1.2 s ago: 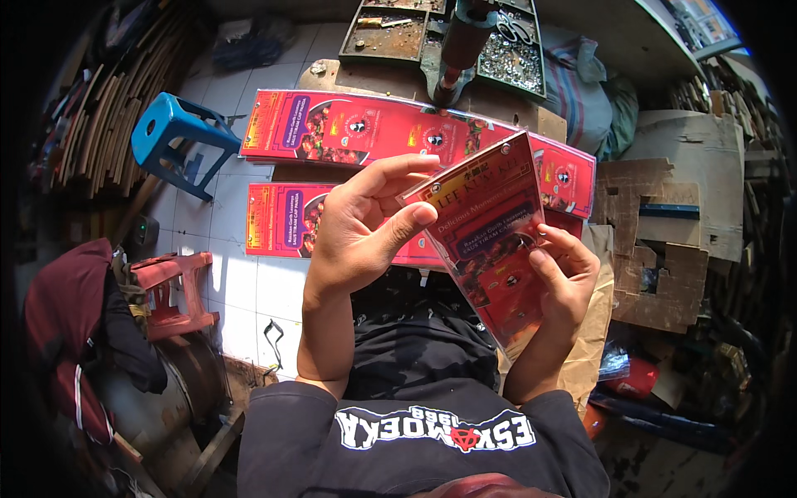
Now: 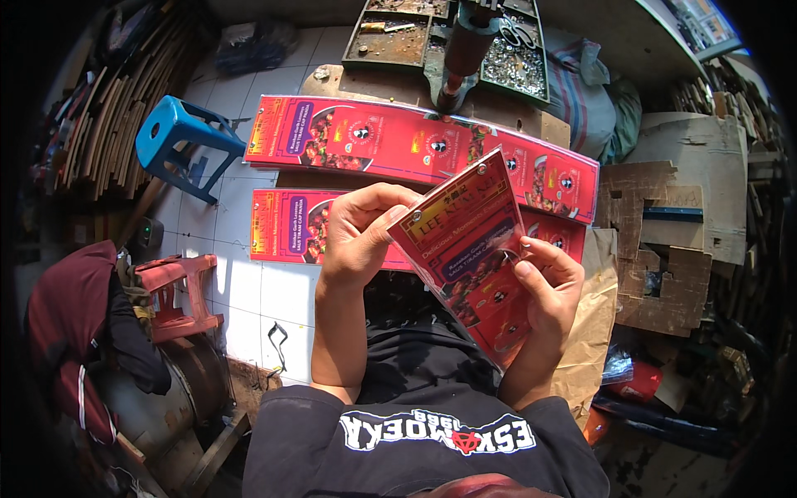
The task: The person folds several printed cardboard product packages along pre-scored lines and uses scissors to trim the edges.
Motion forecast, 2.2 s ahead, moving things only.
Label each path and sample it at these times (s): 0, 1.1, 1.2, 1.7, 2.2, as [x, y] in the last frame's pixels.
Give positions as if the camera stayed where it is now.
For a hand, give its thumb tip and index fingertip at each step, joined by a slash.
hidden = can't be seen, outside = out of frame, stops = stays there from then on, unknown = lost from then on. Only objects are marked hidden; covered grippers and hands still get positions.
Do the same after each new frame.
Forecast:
red printed package in clear plastic: [476, 255] [459, 261] [459, 262] [469, 256] [486, 251]
left hand: [397, 214]/[416, 200] [385, 228]/[394, 222] [382, 229]/[391, 223] [316, 198]/[322, 193] [236, 218]/[225, 194]

